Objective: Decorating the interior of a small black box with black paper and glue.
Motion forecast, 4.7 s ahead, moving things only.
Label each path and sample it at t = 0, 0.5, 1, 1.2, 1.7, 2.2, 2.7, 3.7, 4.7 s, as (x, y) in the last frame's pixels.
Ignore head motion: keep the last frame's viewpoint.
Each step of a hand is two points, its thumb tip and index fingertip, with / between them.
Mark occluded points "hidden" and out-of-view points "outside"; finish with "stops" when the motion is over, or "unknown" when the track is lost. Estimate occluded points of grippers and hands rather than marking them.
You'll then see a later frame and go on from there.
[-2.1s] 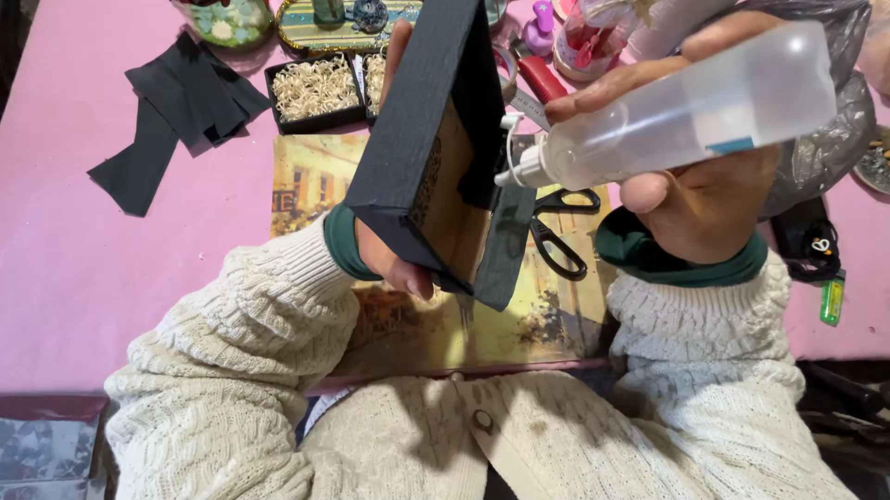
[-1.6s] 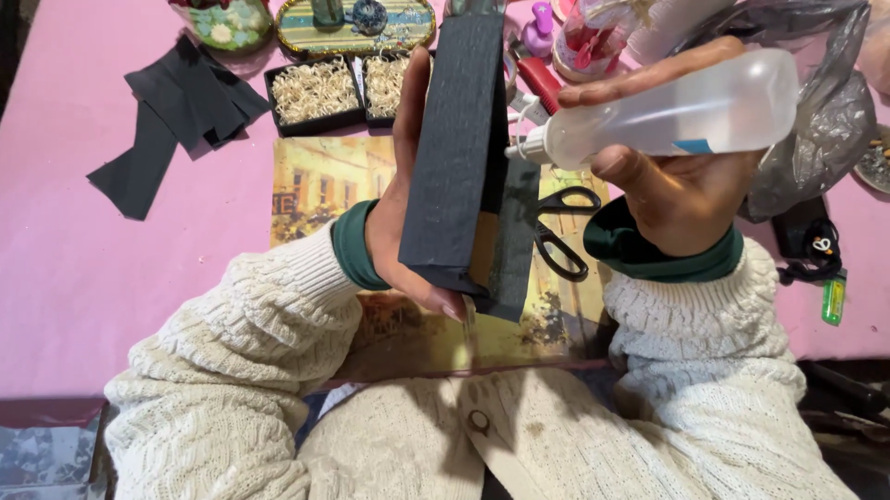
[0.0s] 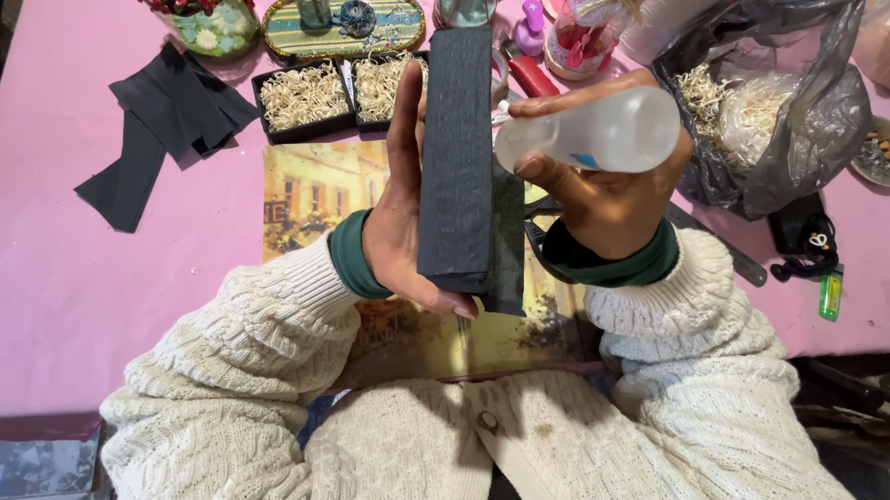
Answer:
small black paper-covered cardboard box: (462, 167) (463, 187) (438, 214) (442, 213) (440, 209) (444, 209) (448, 204) stops
clear plastic glue bottle: (587, 135) (587, 167) (576, 222) (577, 216) (587, 216) (596, 202) (603, 185) (580, 195) (580, 182)
left hand: (476, 312)/(412, 85) (488, 286)/(401, 107) (465, 223)/(371, 167) (465, 231)/(385, 184) (360, 229)/(419, 131) (405, 286)/(384, 254) (386, 316)/(403, 229) (388, 317)/(432, 184) (364, 283)/(437, 159)
right hand: (517, 161)/(568, 106) (516, 197)/(551, 139) (516, 268)/(545, 200) (516, 262)/(544, 192) (525, 264)/(558, 196) (538, 257)/(553, 193) (535, 231)/(560, 191) (529, 254)/(550, 175) (526, 231)/(568, 152)

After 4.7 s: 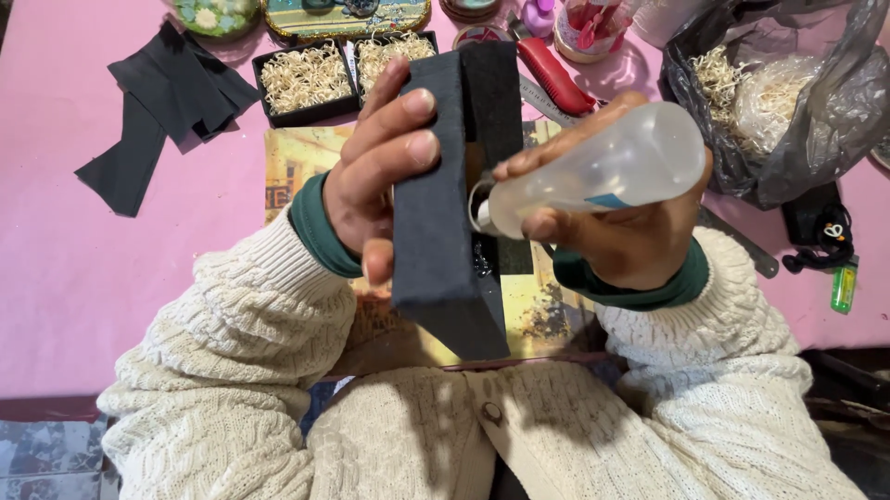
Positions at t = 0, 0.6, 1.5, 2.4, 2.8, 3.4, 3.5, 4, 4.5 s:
small black paper-covered cardboard box: (453, 194) (464, 187) (439, 143) (387, 88) (398, 88) (371, 68) (361, 66) (394, 115) (419, 137)
clear plastic glue bottle: hidden hidden (767, 198) (600, 69) (597, 73) (587, 114) stops
left hand: (365, 276)/(439, 148) (515, 233)/(372, 87) (483, 290)/(343, 54) (395, 213)/(407, 131) (394, 207)/(413, 113) (330, 152)/(398, 111) (302, 133)/(364, 81) (351, 182)/(403, 125) (387, 202)/(446, 157)
right hand: (532, 224)/(578, 142) (507, 242)/(559, 160) (666, 279)/(815, 153) (542, 95)/(546, 95) (546, 106)/(549, 97) (510, 144)/(520, 136) (480, 199)/(493, 188) (465, 213)/(499, 188) (516, 241)/(492, 192)

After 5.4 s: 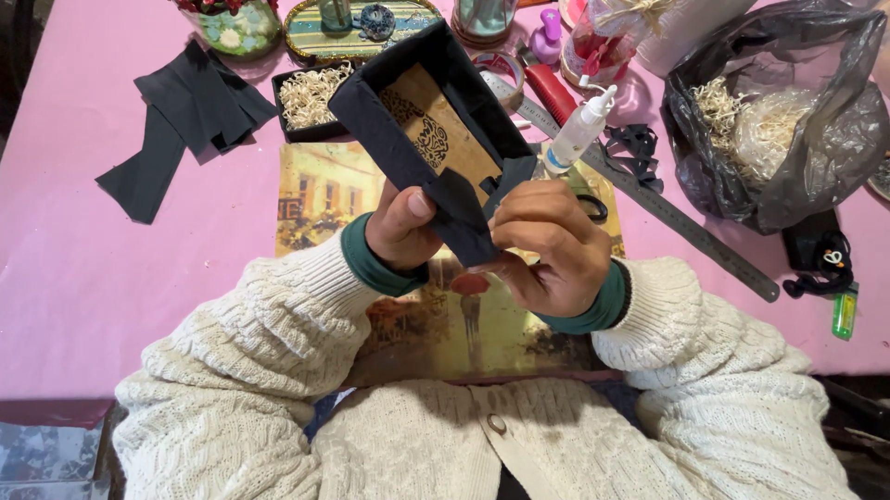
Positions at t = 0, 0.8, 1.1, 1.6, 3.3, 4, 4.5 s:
small black paper-covered cardboard box: (434, 139) (434, 137) (430, 139) (409, 176) (434, 141) (417, 141) (423, 136)
left hand: (427, 199)/(445, 167) (445, 186)/(459, 116) (472, 246)/(487, 253) (472, 221)/(426, 158) (377, 136)/(444, 106) (480, 285)/(357, 92) (459, 259)/(460, 195)
right hand: (471, 262)/(486, 232) (473, 261)/(491, 209) (491, 251)/(504, 232) (542, 259)/(509, 229) (469, 266)/(480, 245) (462, 239)/(491, 212) (458, 269)/(503, 235)

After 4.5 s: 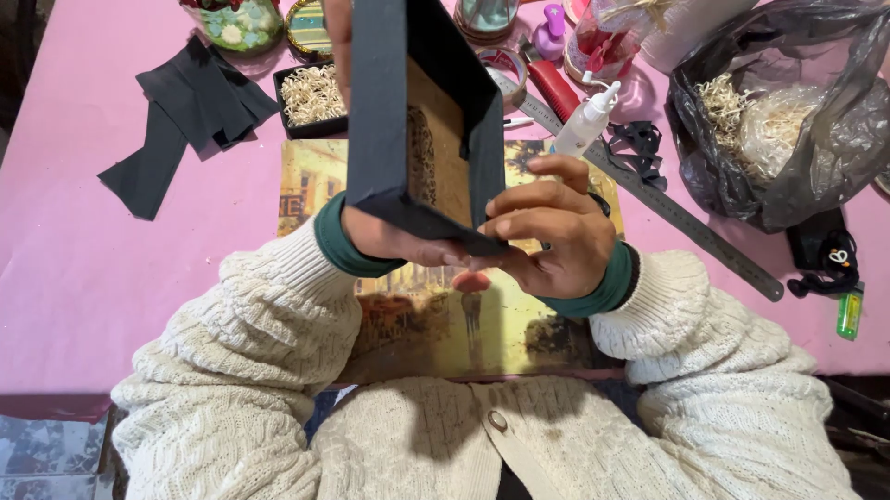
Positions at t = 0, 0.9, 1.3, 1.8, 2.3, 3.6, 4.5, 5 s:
small black paper-covered cardboard box: (424, 132) (429, 138) (428, 143) (428, 141) (433, 146) (431, 120) (364, 233) (400, 220)
left hand: (460, 256)/(461, 191) (430, 259)/(457, 205) (423, 258)/(465, 190) (413, 250)/(451, 164) (416, 255)/(462, 158) (464, 222)/(420, 88) (261, 188)/(332, 106) (244, 207)/(389, 104)
right hand: (459, 267)/(504, 232) (479, 314)/(488, 211) (492, 285)/(505, 175) (526, 302)/(532, 163) (545, 301)/(523, 168) (482, 246)/(529, 191) (549, 314)/(519, 259) (488, 323)/(481, 268)

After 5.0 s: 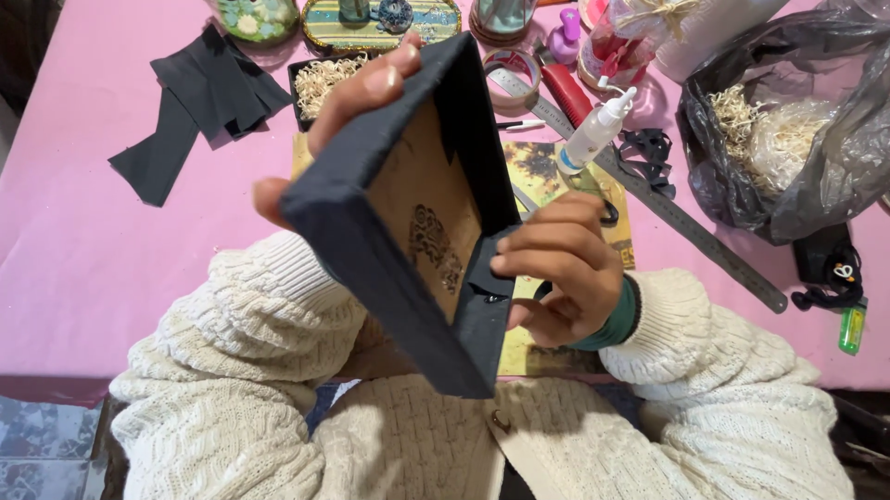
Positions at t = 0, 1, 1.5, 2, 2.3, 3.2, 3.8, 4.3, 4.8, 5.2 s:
small black paper-covered cardboard box: (417, 215) (450, 208) (453, 209) (442, 204) hidden (444, 205) hidden (461, 129) (462, 157) (442, 219)
left hand: (261, 198)/(412, 97) (337, 172)/(434, 97) (345, 159)/(445, 94) (332, 141)/(438, 83) (315, 134)/(429, 76) (494, 183)/(349, 116) (427, 126)/(337, 47) (426, 196)/(459, 126) (380, 127)/(431, 141) (351, 151)/(346, 133)
right hand: (503, 321)/(496, 265) (500, 372)/(489, 287) (536, 404)/(528, 268) (558, 388)/(532, 267) (588, 342)/(538, 235) (584, 370)/(536, 242) (579, 285)/(557, 221) (577, 198)/(622, 198) (627, 144)/(621, 154) (595, 171)/(591, 216)

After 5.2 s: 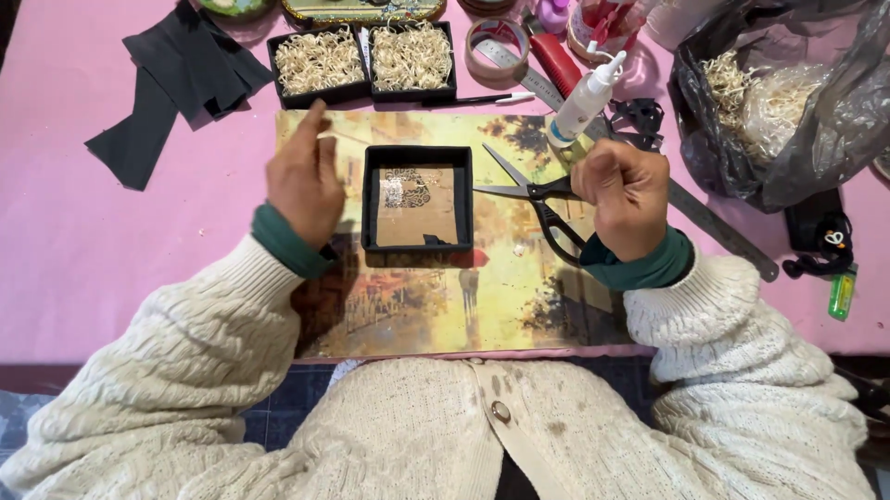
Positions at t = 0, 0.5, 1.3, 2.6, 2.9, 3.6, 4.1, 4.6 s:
stack of black paper sheets: (196, 62) (196, 62) (196, 62) (196, 62) (215, 72) (470, 177) (467, 184) (474, 190)
left hand: (334, 132)/(329, 112) (464, 169)/(469, 199) (221, 102)/(183, 49) (258, 85)/(237, 29) (226, 119)/(222, 112) (375, 159)/(376, 148) (381, 206)/(375, 193) (363, 185)/(347, 169)
right hand: (591, 151)/(586, 199) (514, 202)/(519, 209) (565, 211)/(555, 204) (495, 243)/(492, 228) (500, 252)/(494, 238) (493, 215)/(476, 144) (533, 174)/(535, 148) (524, 185)/(529, 155)

